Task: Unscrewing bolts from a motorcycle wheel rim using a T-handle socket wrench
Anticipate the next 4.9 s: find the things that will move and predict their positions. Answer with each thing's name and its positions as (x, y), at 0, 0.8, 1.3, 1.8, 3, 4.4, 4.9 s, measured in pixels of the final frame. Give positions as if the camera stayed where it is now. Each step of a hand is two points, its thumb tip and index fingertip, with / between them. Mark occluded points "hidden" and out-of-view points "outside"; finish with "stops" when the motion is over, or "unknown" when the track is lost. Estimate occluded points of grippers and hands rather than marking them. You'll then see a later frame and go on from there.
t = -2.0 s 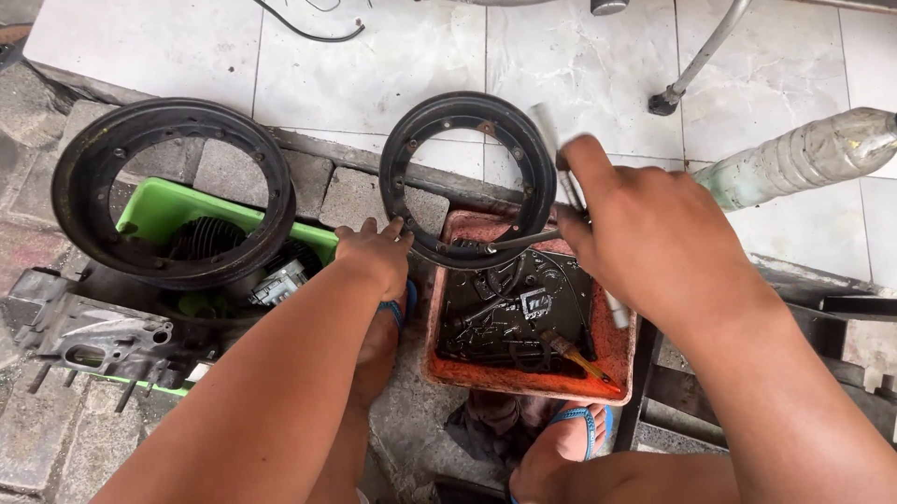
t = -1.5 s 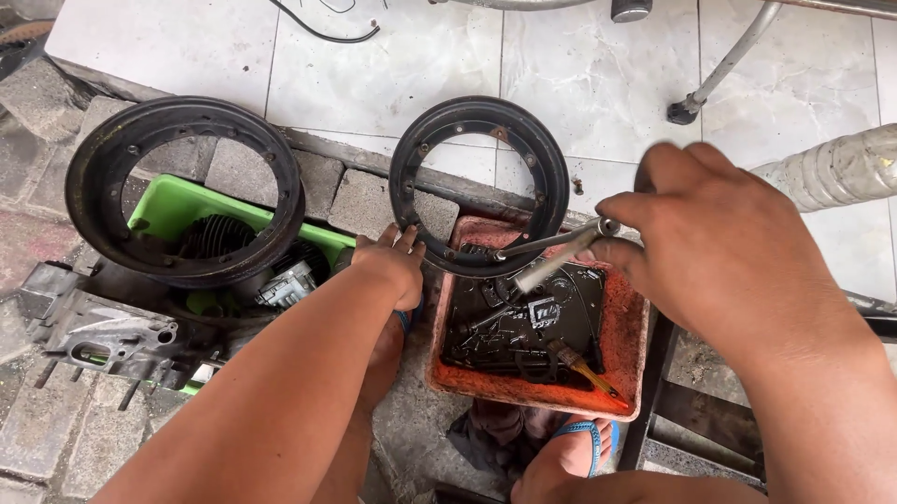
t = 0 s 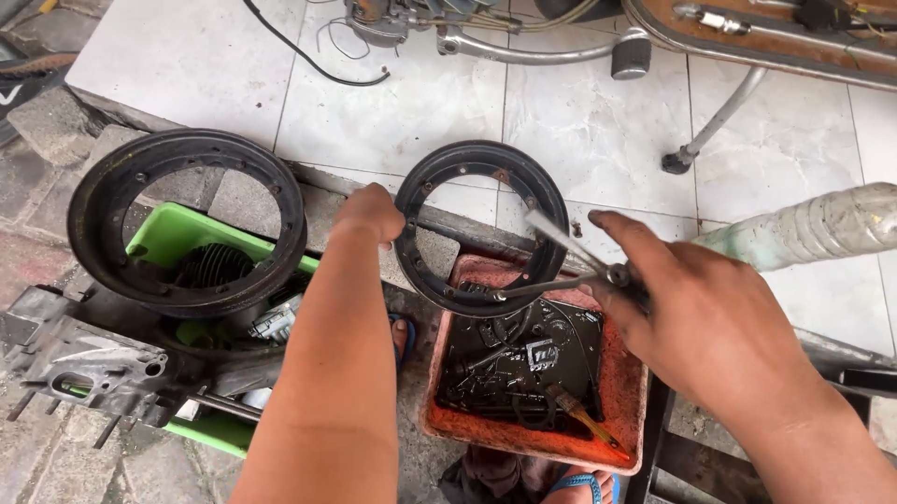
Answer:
steel T-handle socket wrench: (600, 274) (584, 275) (589, 268) (596, 274) (592, 267) (615, 241) (501, 266)
left hand: (380, 226)/(387, 229) (385, 226)/(396, 225) (383, 223)/(393, 221) (385, 222)/(391, 220) (391, 226)/(399, 226) stops
right hand: (601, 298)/(600, 216) (589, 291)/(589, 251) (582, 274)/(587, 257) (597, 295)/(606, 210) (568, 282)/(601, 272) (606, 223)/(664, 246) (482, 249)/(531, 256)

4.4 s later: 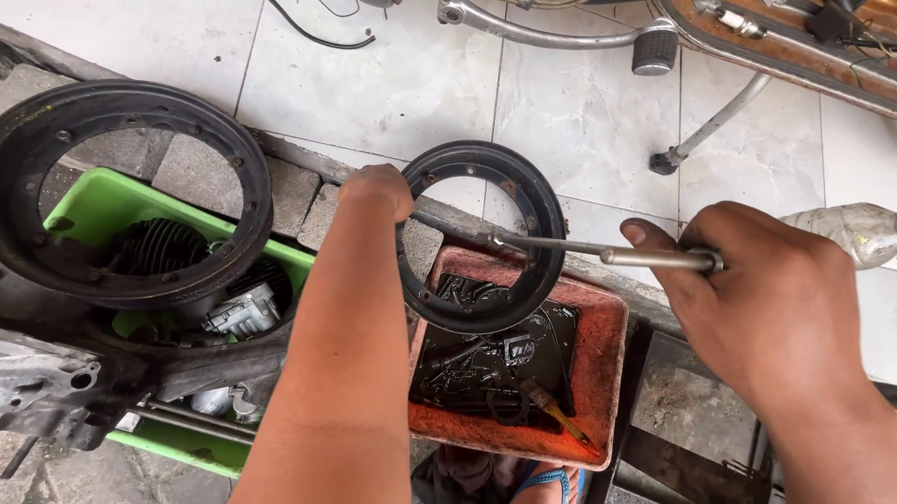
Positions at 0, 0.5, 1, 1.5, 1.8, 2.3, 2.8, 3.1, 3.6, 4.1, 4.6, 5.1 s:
steel T-handle socket wrench: (645, 256) (519, 276) (491, 274) (461, 246) (470, 246) (498, 224) (494, 240) (482, 237) (488, 238) (500, 236) (479, 216) (480, 215)
right hand: (638, 236)/(697, 265) (497, 256)/(555, 269) (452, 253)/(516, 261) (457, 282)/(464, 206) (470, 248)/(463, 224) (522, 242)/(530, 160) (519, 277)/(520, 222) (474, 214)/(490, 198) (463, 228)/(535, 246) (494, 228)/(485, 221) (501, 246)/(493, 184) (475, 222)/(457, 196)

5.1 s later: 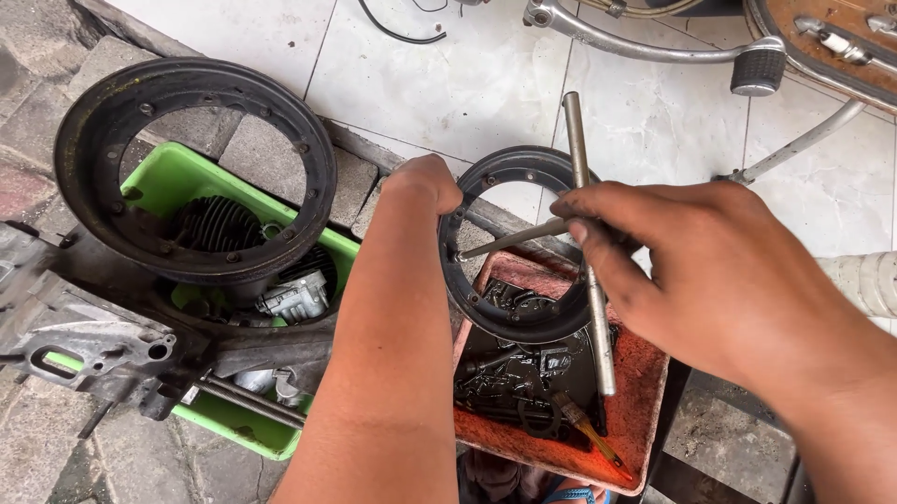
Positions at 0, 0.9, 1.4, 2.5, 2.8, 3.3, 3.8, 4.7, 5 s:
steel T-handle socket wrench: (582, 228) (577, 257) (598, 218) (575, 240) (570, 240) (587, 236) (603, 266) (593, 246) (549, 255)
right hand: (579, 235)/(556, 205) (635, 284)/(587, 175) (586, 244)/(590, 185) (581, 274)/(583, 210) (573, 260)/(552, 179) (566, 220)/(575, 273) (614, 191)/(590, 256) (604, 201)/(655, 183) (555, 304)/(554, 219)

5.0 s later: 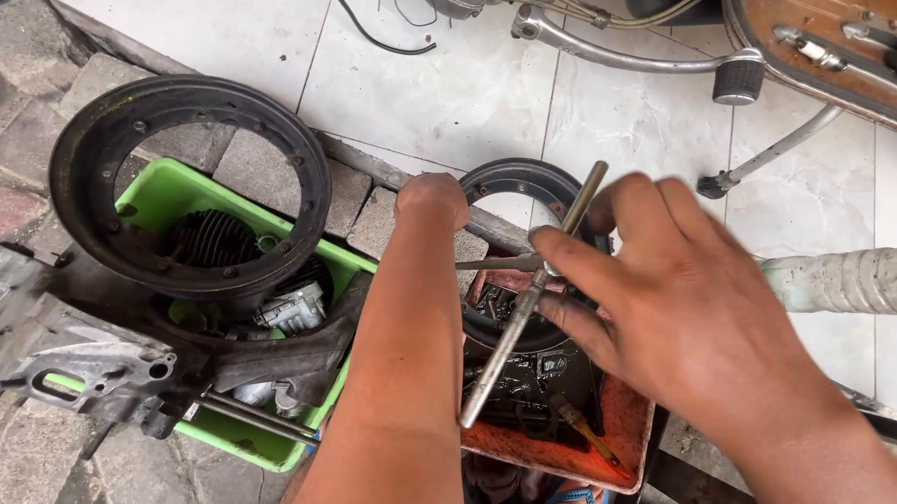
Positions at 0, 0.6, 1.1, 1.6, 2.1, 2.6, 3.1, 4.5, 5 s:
steel T-handle socket wrench: (544, 269) (501, 244) (561, 265) (685, 258) (645, 229) (640, 201) (679, 192) (689, 183) (683, 171)
black wheel rim: (519, 255) (471, 293) (447, 295) (497, 287) (505, 287) (503, 285) (507, 286) stops
left hand: (437, 219)/(445, 225) (418, 219)/(420, 218) (416, 206)/(420, 215) (462, 212)/(474, 197) (469, 217)/(473, 219) (466, 212)/(472, 212) (462, 210)/(471, 210) (459, 202)/(466, 208) (460, 202)/(467, 210)
right hand: (551, 316)/(548, 235) (526, 256)/(513, 224) (597, 283)/(573, 274) (691, 281)/(695, 261) (667, 238)/(660, 226) (634, 216)/(650, 201) (725, 231)/(680, 159) (683, 160)/(688, 146) (645, 187)/(712, 185)

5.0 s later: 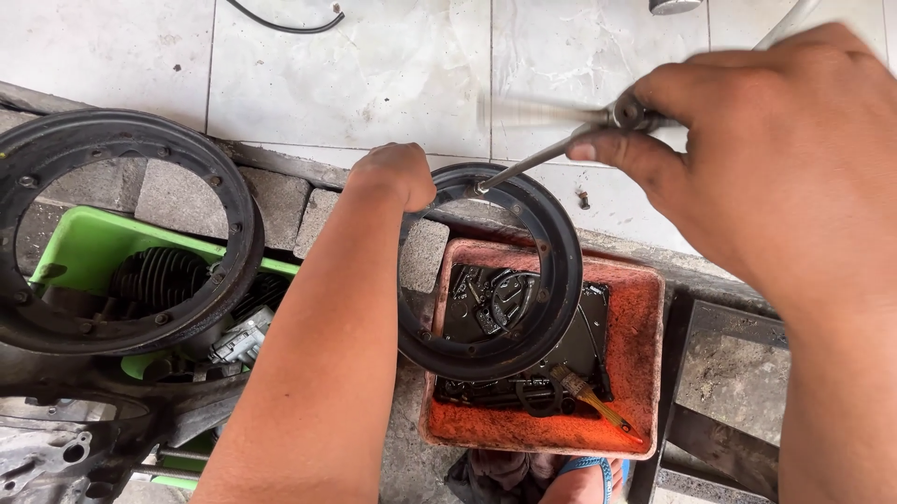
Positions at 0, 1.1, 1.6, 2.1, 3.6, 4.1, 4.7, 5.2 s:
steel T-handle socket wrench: (614, 116) (631, 92) (627, 64) (626, 58) (622, 100) (592, 78) (636, 87) (602, 142)
black wheel rim: (478, 272) (499, 277) (499, 277) (499, 277) (478, 276) stops
left hand: (399, 191)/(411, 198) (604, 152)/(621, 147) (630, 118)/(636, 123) (627, 116)/(638, 117) (394, 211)/(404, 219) (390, 208)/(401, 217) stops
right hand: (571, 145)/(654, 126) (624, 151)/(651, 90) (711, 97)/(701, 81) (683, 90)/(715, 69) (608, 144)/(672, 100) (722, 78)/(593, 46) (614, 82)/(643, 75) (613, 151)/(669, 130)

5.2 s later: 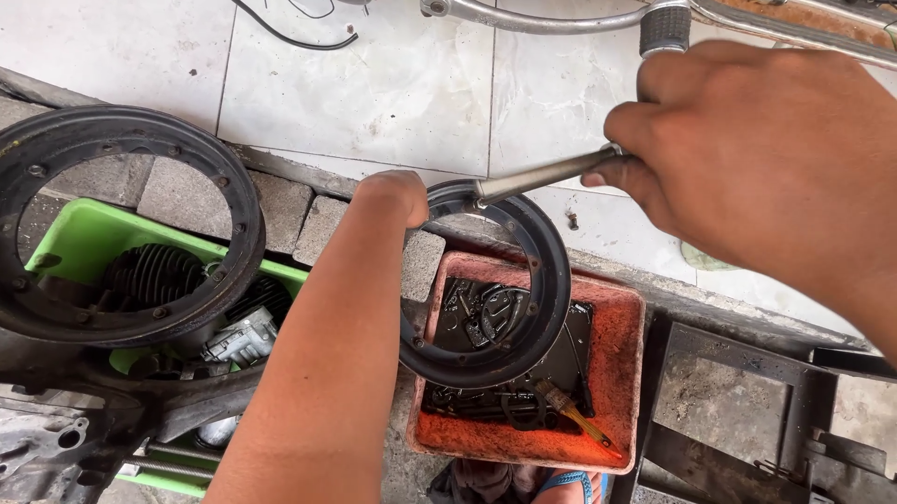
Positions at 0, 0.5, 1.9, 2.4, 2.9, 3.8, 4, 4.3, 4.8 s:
steel T-handle socket wrench: (596, 160) (626, 125) (614, 112) (601, 126) (568, 149) (580, 168) (598, 143) (604, 142) (608, 138)
left hand: (394, 211)/(403, 221) (396, 212)/(403, 221) (392, 213)/(399, 221) (397, 210)/(404, 219) (400, 213)/(408, 223) (412, 220)/(414, 226) (413, 229)/(413, 219) stops
right hand: (605, 167)/(654, 152) (682, 122)/(618, 95) (616, 115)/(641, 78) (593, 119)/(634, 100) (577, 131)/(537, 112) (570, 159)/(578, 170) (590, 135)/(605, 152) (562, 165)/(613, 143) (569, 170)/(626, 155)

